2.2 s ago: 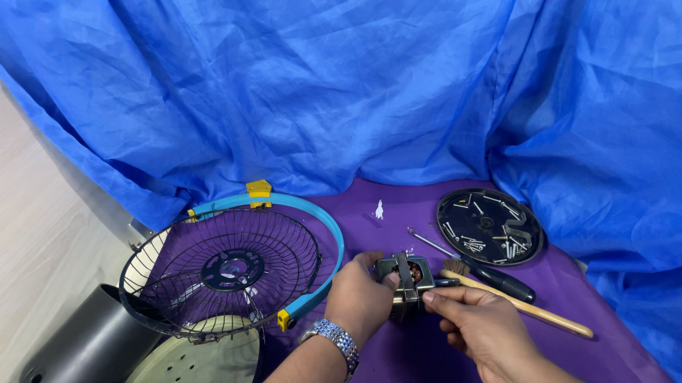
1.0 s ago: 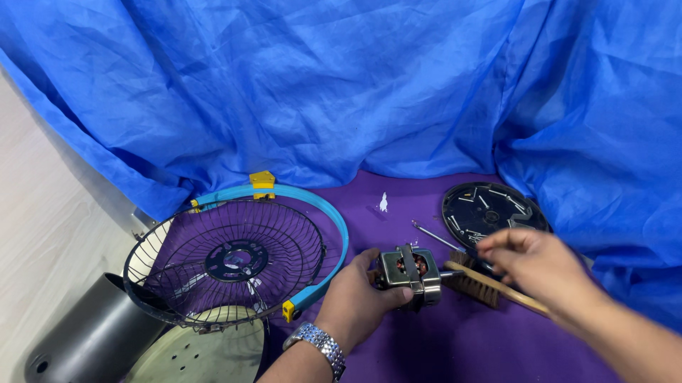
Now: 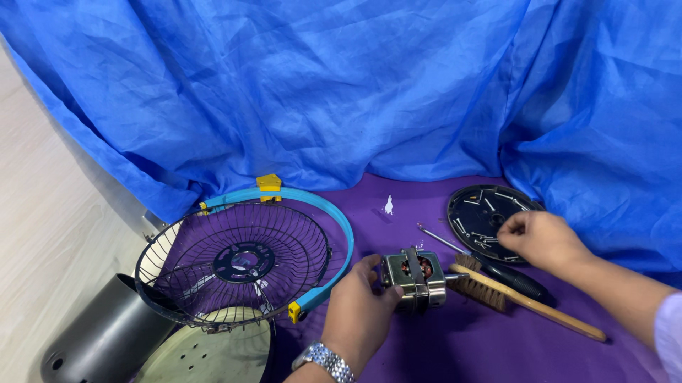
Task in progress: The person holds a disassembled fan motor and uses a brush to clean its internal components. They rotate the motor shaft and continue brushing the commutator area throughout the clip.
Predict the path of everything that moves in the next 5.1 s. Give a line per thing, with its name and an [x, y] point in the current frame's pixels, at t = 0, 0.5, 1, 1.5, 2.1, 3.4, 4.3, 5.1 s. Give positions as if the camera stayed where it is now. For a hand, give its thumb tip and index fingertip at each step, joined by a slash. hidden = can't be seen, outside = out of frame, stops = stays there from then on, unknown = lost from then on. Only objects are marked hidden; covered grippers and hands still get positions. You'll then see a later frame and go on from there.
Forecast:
left hand: [398, 290]/[374, 255] [422, 303]/[413, 287] [400, 292]/[390, 298] [400, 294]/[390, 299] [405, 291]/[395, 295] [399, 295]/[394, 314] [402, 294]/[396, 303] [401, 295]/[399, 307]
right hand: [501, 238]/[503, 237] [423, 288]/[429, 303] [438, 300]/[432, 296] [421, 298]/[425, 302] stops

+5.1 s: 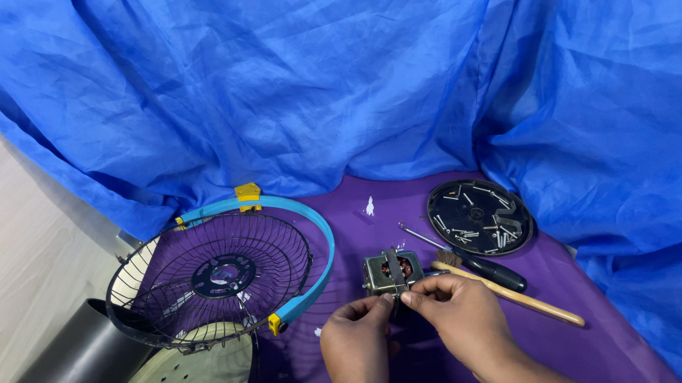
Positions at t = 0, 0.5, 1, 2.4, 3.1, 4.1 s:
left hand: [387, 295]/[386, 307] [386, 293]/[381, 313] [390, 295]/[382, 317] [393, 297]/[380, 320] [400, 301]/[382, 316] [395, 305]/[376, 321]

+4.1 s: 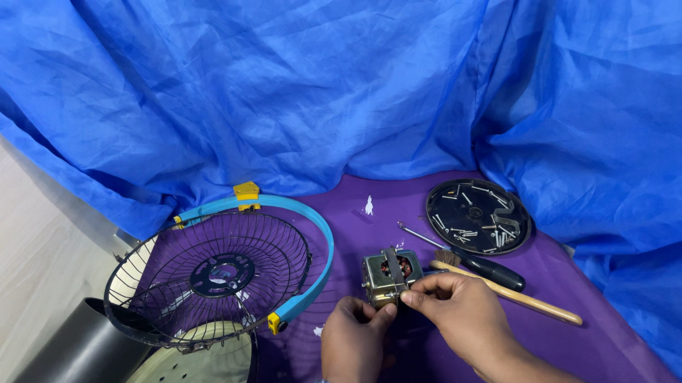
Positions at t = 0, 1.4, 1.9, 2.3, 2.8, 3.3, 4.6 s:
long silver screw: [389, 295] [384, 288] [383, 288] [382, 287] [396, 287] [402, 284] [394, 291]
left hand: [393, 303]/[374, 320] [394, 298]/[374, 312] [395, 293]/[379, 314] [390, 293]/[381, 318] [392, 278]/[389, 309] [398, 277]/[394, 306] [387, 286]/[375, 302]

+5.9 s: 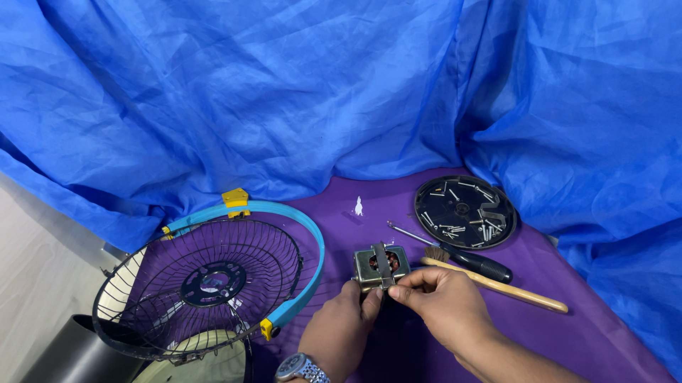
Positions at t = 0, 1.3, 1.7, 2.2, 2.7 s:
long silver screw: [382, 288] [395, 287] [402, 284] [385, 288] [386, 288]
left hand: [379, 290]/[357, 301] [376, 287]/[379, 301] [378, 283]/[377, 292] stops
right hand: [391, 290]/[395, 293] [405, 277]/[410, 258] [393, 287]/[410, 280] [390, 287]/[393, 294] [391, 286]/[395, 296]

